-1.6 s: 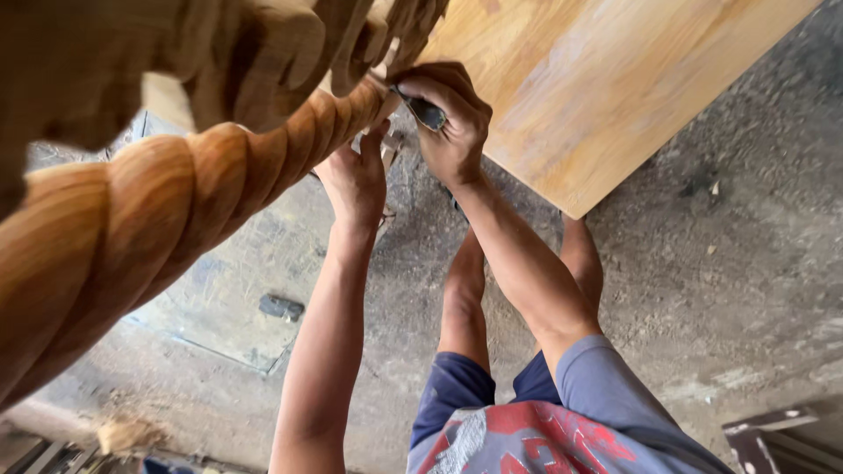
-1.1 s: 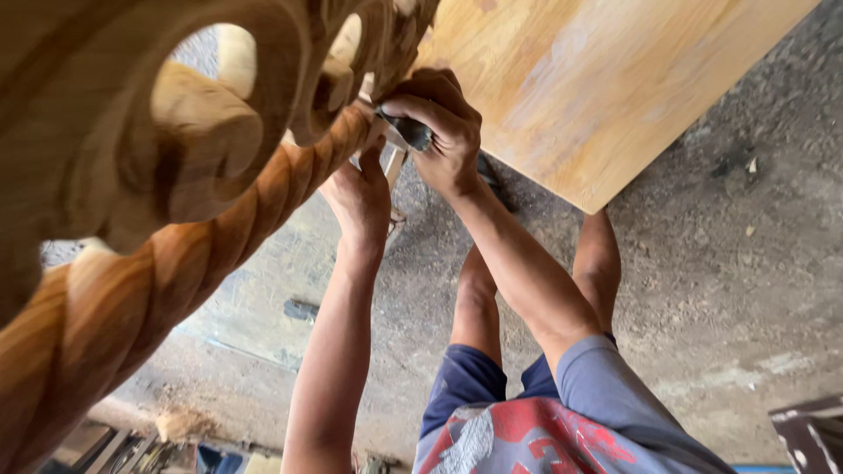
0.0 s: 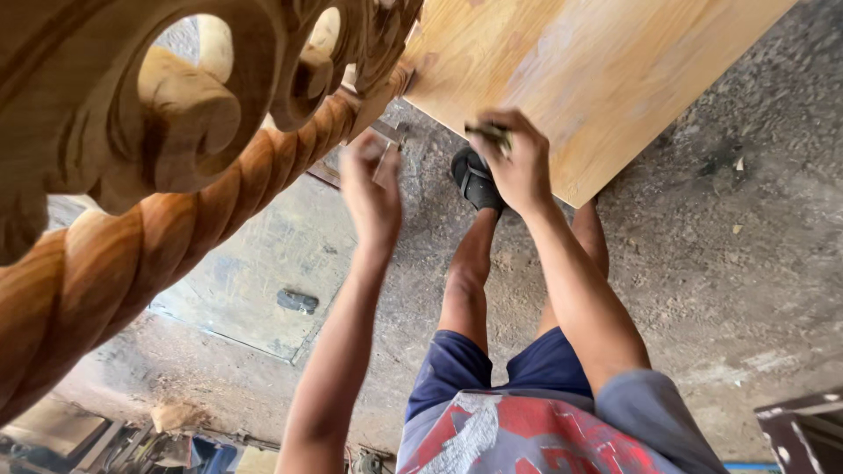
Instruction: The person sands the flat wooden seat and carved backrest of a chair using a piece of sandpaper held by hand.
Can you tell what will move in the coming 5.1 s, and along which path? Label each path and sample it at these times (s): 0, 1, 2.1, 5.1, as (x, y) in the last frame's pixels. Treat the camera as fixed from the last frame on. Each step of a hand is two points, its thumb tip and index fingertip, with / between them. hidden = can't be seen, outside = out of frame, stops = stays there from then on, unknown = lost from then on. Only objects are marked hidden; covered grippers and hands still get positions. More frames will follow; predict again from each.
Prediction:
folded piece of sandpaper: (490, 136) (708, 192) (593, 121) hidden
left hand: (400, 157)/(386, 143) (672, 184)/(659, 173) (488, 117)/(482, 55) (509, 102)/(494, 41)
right hand: (467, 145)/(470, 133) (722, 199)/(686, 165) (621, 91)/(645, 55) outside

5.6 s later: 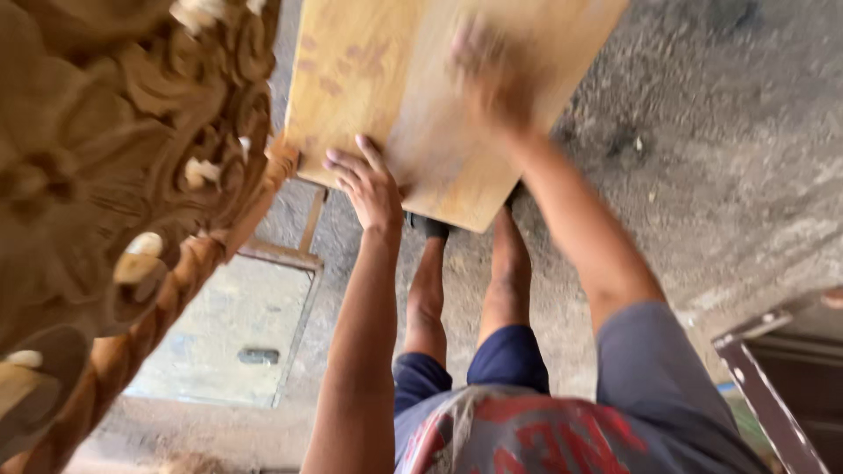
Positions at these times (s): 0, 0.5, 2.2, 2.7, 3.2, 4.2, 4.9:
folded piece of sandpaper: (474, 42) (520, 41) hidden (556, 45) (460, 327) (604, 361) (425, 164)
left hand: (375, 174)/(354, 135) (391, 185)/(354, 135) (389, 185)/(355, 135) (358, 174)/(350, 130) (402, 271)/(373, 270) (587, 361)/(584, 359) (482, 178)/(428, 223)
right hand: (502, 60)/(509, 29) (517, 65)/(534, 30) (558, 48)/(581, 16) (566, 68)/(579, 22) (463, 324)/(448, 315) (601, 362)/(591, 357) (440, 182)/(423, 171)

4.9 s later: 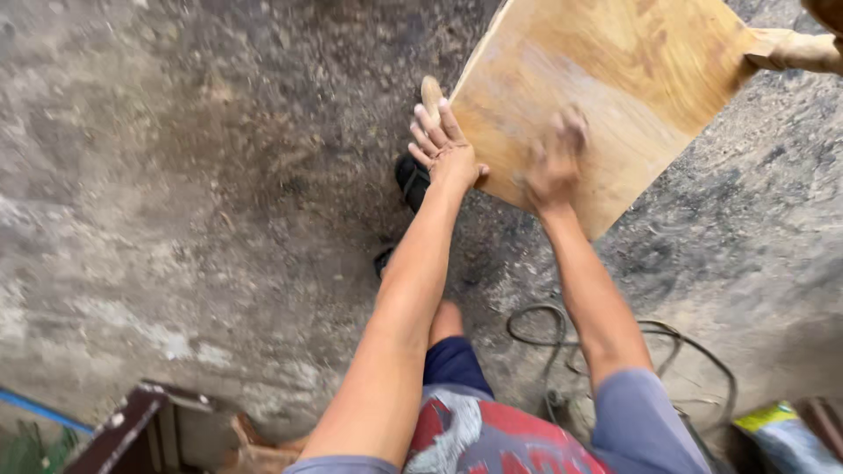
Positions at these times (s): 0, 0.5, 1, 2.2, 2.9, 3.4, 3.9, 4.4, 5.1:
folded piece of sandpaper: (569, 128) outside (467, 144) (552, 183) (529, 164) (471, 129) (505, 114) (526, 60) (553, 37)
left hand: (488, 168)/(434, 103) (478, 175)/(435, 110) (450, 168)/(412, 134) (449, 151)/(434, 120) (447, 146)/(431, 116) (448, 157)/(431, 127) (465, 174)/(446, 134) (482, 133)/(495, 81) (485, 137)/(501, 86)
right hand: (542, 141)/(551, 121) (501, 54)/(498, 33) (489, 141)/(471, 119) (509, 151)/(499, 125) (529, 175)/(513, 152) (486, 143)/(473, 118) (499, 129)/(490, 111) (546, 79)/(538, 44) (596, 3)/outside

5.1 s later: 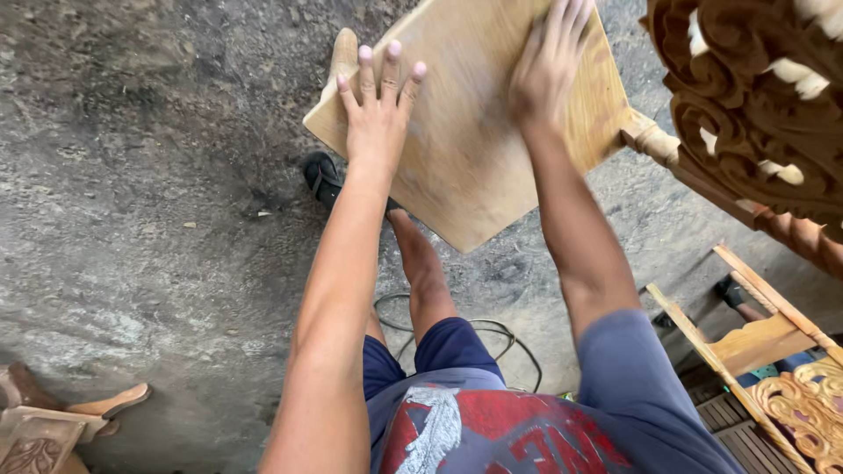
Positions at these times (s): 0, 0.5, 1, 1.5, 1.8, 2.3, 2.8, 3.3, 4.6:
folded piece of sandpaper: (487, 43) (515, 32) (567, 40) (615, 82) (591, 101) (574, 86) (558, 72) (568, 142) (577, 120)
left hand: (392, 122)/(422, 74) (395, 112)/(426, 65) (389, 120)/(421, 70) (398, 118)/(427, 70) (392, 105)/(422, 57) (398, 115)/(421, 60) (389, 122)/(419, 67) (426, 108)/(443, 54) (427, 168)/(432, 140)
right hand: (536, 26)/outside (491, 60)/(493, 28) (558, 53)/(571, 16) (603, 81)/(610, 52) (566, 120)/(582, 87) (568, 42)/(589, 9) (549, 82)/(560, 48) (544, 145)/(556, 116) (577, 152)/(561, 128)

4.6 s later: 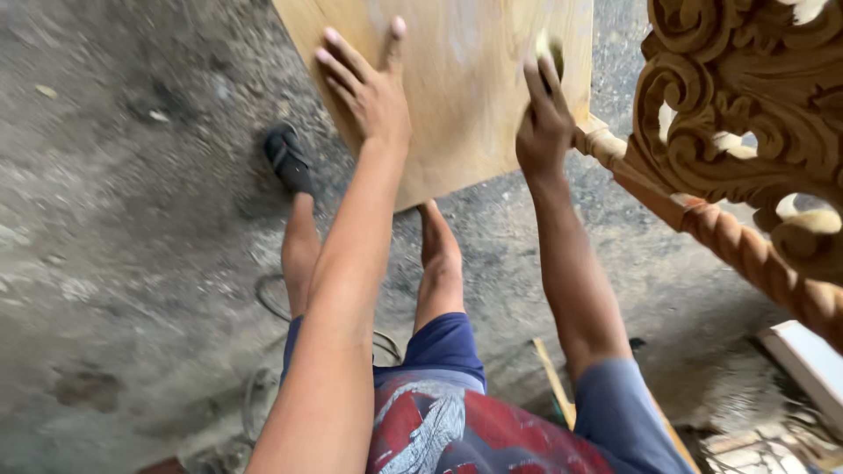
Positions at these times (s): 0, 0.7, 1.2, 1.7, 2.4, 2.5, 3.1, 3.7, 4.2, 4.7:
folded piece of sandpaper: (549, 59) (522, 121) (538, 92) (555, 59) (549, 117) (548, 124) (559, 98) (571, 69) (525, 2) outside
left hand: (376, 68)/(394, 9) (386, 79)/(398, 41) (382, 74)/(382, 49) (384, 80)/(392, 42) (376, 85)/(392, 36) (374, 83)/(392, 33) (372, 70)/(397, 19) (367, 71)/(386, 20) (376, 73)/(390, 22) (371, 64)/(387, 8)
right hand: (538, 101)/(532, 62) (476, 129)/(509, 84) (479, 129)/(517, 85) (485, 127)/(529, 85) unknown

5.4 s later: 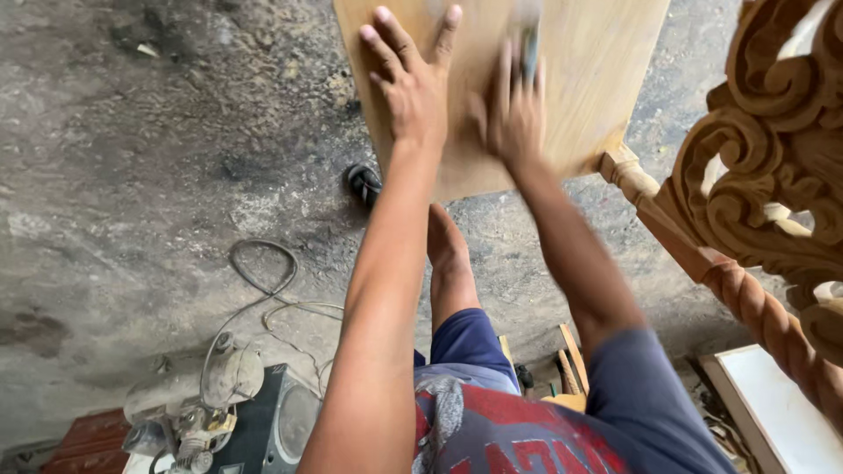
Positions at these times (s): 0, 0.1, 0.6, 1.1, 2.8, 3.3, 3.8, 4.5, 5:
folded piece of sandpaper: (527, 50) (529, 51) (540, 54) (514, 138) (446, 174) (402, 133) (421, 171) (455, 238) (544, 130)
left hand: (414, 68)/(448, 10) (411, 72)/(442, 15) (412, 61)/(439, 4) (412, 66)/(432, 6) (391, 189)/(364, 158) (355, 222)/(349, 198) (347, 224)/(343, 203) (437, 224)/(432, 222) (415, 56)/outside
right hand: (473, 71)/(506, 29) (481, 39)/(506, 17) (487, 105)/(521, 64) (471, 148)/(509, 99) (421, 212)/(433, 168) (390, 193)/(390, 151) unknown

